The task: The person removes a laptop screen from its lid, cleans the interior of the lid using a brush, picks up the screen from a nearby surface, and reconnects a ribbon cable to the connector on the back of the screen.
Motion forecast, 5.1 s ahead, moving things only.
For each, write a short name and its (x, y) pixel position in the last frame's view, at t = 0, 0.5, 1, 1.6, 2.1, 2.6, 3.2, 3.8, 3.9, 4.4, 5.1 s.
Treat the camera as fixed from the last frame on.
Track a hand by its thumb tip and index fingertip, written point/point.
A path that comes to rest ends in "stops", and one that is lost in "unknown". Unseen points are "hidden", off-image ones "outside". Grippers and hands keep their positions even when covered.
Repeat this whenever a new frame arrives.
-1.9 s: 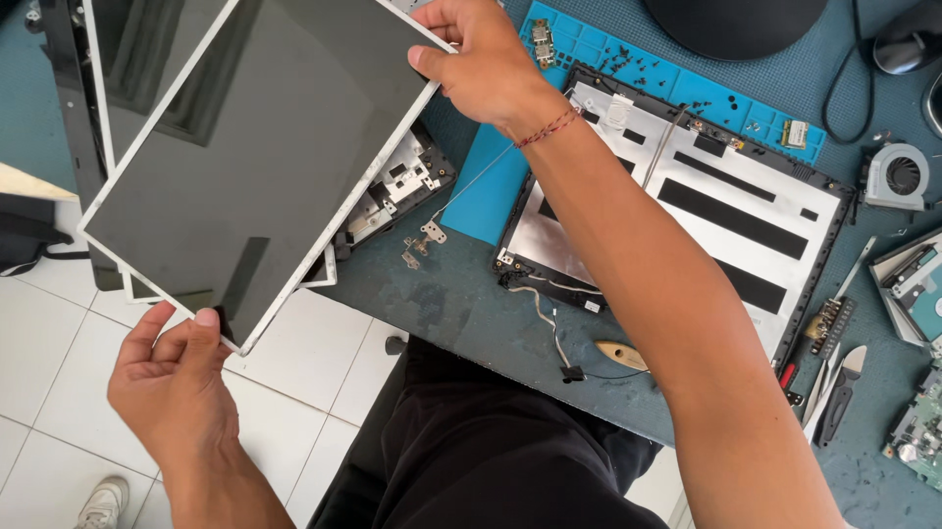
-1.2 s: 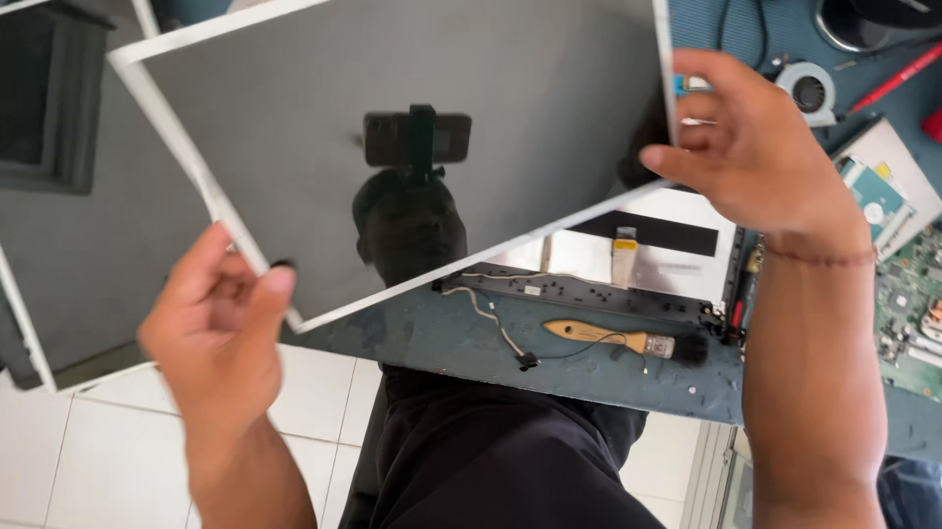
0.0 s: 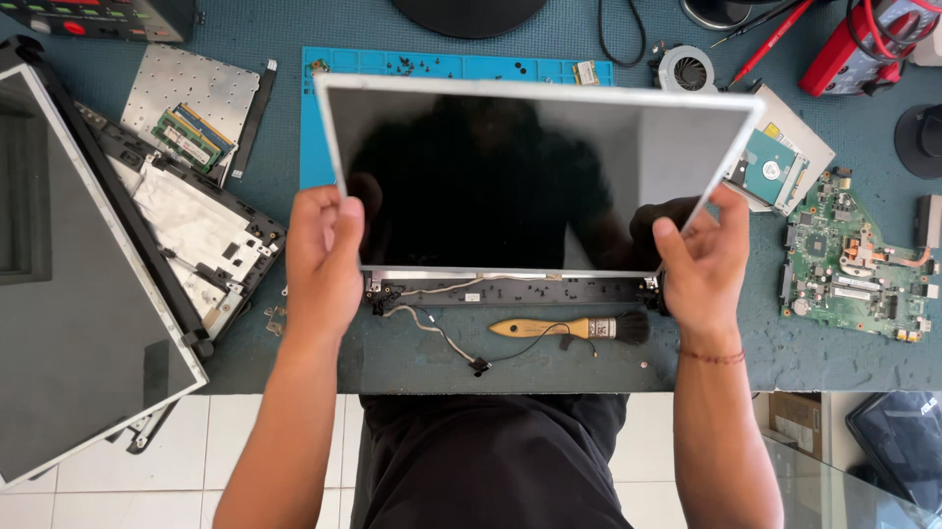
laptop LCD screen panel: (523, 179) (518, 342) (522, 361) (522, 358) (528, 356) (526, 334) (536, 326) (532, 332) stops
gray display ribbon cable: (515, 278) (515, 278) (515, 278) (471, 248) (467, 249) (474, 245) (467, 234) (486, 244) (487, 243) (491, 255) (491, 258)
left hand: (349, 211)/(353, 203) (335, 352)/(337, 327) (342, 356)/(341, 351) (345, 357)/(345, 352) (348, 352)/(345, 346) (337, 338)/(343, 325) (339, 323)/(350, 311) (343, 340)/(350, 328) (339, 343)/(345, 330) (344, 350)/(350, 339) (345, 352)/(351, 337)
right hand: (663, 226)/(693, 191) (686, 376)/(694, 329) (701, 364)/(693, 328) (469, 254)/(497, 269) (472, 261)/(493, 264) (471, 259)/(483, 268) (462, 213)/(468, 222) (491, 254)/(481, 252) (491, 255)/(482, 254) (495, 273)/(483, 271) (491, 278)/(481, 280)

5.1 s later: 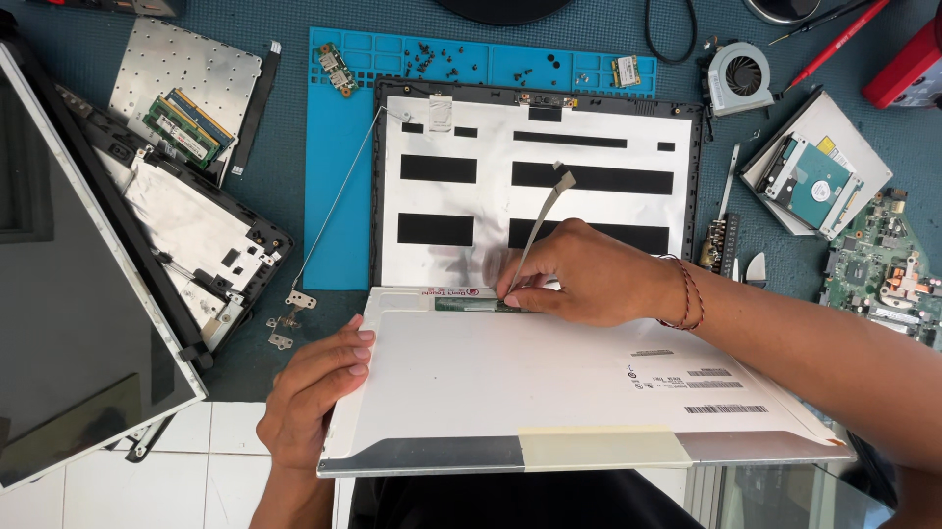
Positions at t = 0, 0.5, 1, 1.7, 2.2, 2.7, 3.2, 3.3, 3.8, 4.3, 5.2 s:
laptop LCD screen panel: (552, 376) (553, 377) (554, 380) (553, 396) (548, 409) (541, 415) stops
gray display ribbon cable: (512, 279) (508, 278) (502, 295) (530, 286) (544, 285) stops
left hand: (352, 381)/(359, 364) (354, 381)/(359, 365) (349, 385)/(361, 362) (353, 401)/(362, 383) (359, 410)/(360, 403) (364, 424)/(366, 415) (367, 425)/(369, 417) (367, 427)/(369, 417) (365, 424)/(368, 414) (364, 423)/(366, 415) (369, 431)/(373, 415)
right hand: (510, 299)/(499, 299) (511, 299)/(495, 298) (520, 269)/(504, 261) (601, 311)/(574, 286) (605, 330)/(588, 313) (612, 299)/(603, 297) (613, 330)/(630, 316) (613, 336)/(616, 325) (604, 328)/(601, 322) (590, 316)/(583, 302) (576, 311)/(567, 285)

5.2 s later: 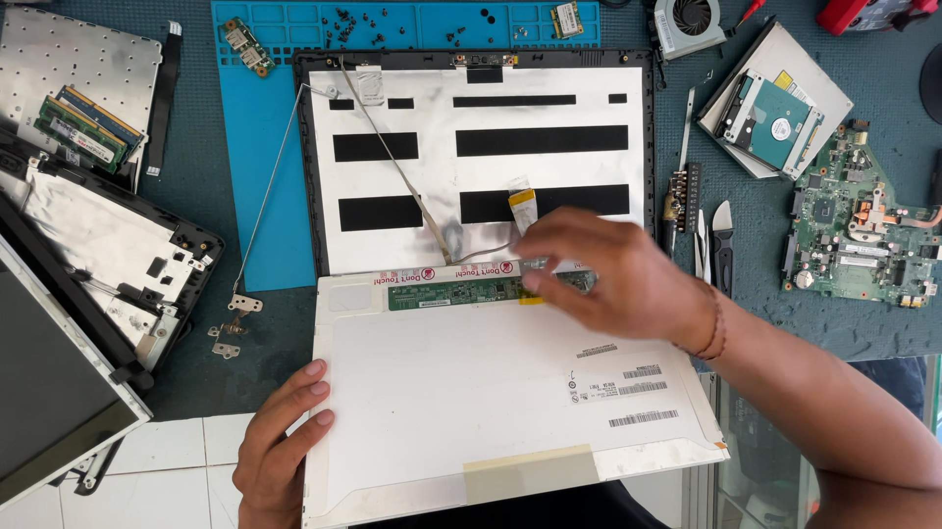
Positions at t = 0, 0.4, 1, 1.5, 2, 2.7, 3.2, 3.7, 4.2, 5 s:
yellow tape strip: (530, 301) (530, 301) (529, 298) (522, 310) (515, 322) (531, 303) (542, 297) (542, 297) (540, 296) (532, 298)
left hand: (324, 432)/(328, 414) (325, 420)/(324, 411) (323, 428)/(325, 411) (324, 427)/(328, 412) (320, 422)/(346, 415) stops
right hand: (529, 281)/(517, 254) (559, 307)/(572, 297) (551, 291)/(546, 287) (527, 318)/(517, 303) (538, 348)/(516, 314) (537, 290)/(513, 266) (556, 294)/(519, 282) (580, 308)/(556, 279) (563, 292)/(566, 288) (552, 312)/(551, 304)

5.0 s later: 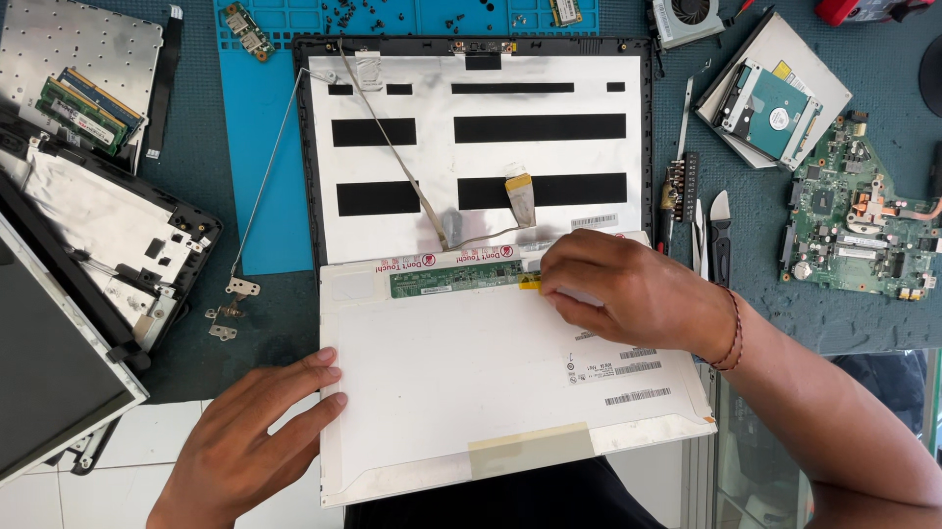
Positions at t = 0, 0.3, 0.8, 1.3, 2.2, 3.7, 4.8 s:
laptop LCD screen panel: (505, 364) (504, 365) (504, 362) (503, 362) (500, 350) stops
right hand: (549, 298)/(548, 290) (533, 290)/(528, 281) (530, 271)/(533, 276) (553, 281)/(530, 263) (560, 278)/(550, 263) (562, 266)/(559, 266) (555, 284)/(557, 292)

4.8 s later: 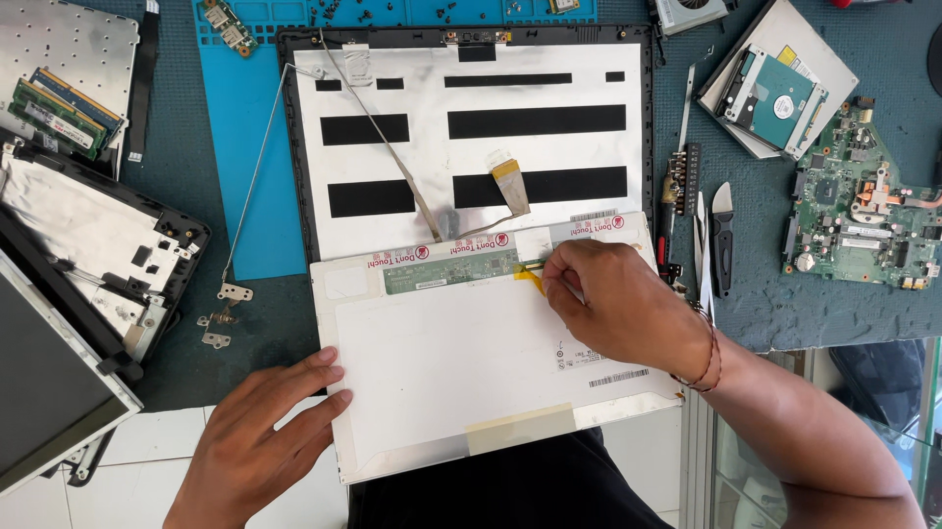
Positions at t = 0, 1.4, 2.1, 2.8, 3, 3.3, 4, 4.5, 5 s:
yellow tape strip: (530, 276) (515, 263) (519, 264) (507, 261) (508, 259) (509, 266) (514, 292) (512, 285) (517, 277)
right hand: (554, 282)/(557, 290) (528, 293)/(529, 295) (552, 276)/(543, 268) (525, 267)/(516, 264) (526, 272)/(516, 266) (529, 275)/(517, 272) (521, 295)/(515, 290) (517, 301)/(518, 273) (563, 192)/(570, 173)

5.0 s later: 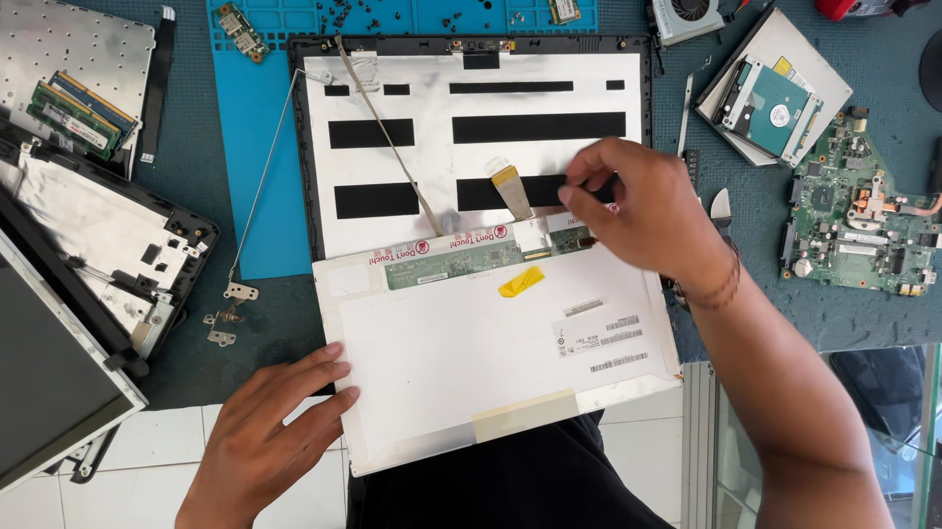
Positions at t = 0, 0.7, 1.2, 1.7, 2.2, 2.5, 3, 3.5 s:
gray display ribbon cable: (512, 195) (515, 206) (527, 231) stops
left hand: (337, 400)/(353, 393) (339, 410)/(359, 406) (338, 408)/(357, 400) (344, 404)/(358, 394) (337, 397)/(360, 394) (341, 396)/(361, 392) (341, 394)/(361, 385) (341, 390)/(364, 376)
right hand: (563, 197)/(570, 178) (514, 180)/(502, 184) (551, 244)/(543, 250) (536, 253)/(529, 249) (546, 247)/(539, 250) (539, 253)/(535, 260) (537, 257)/(530, 261) (540, 244)/(532, 249)

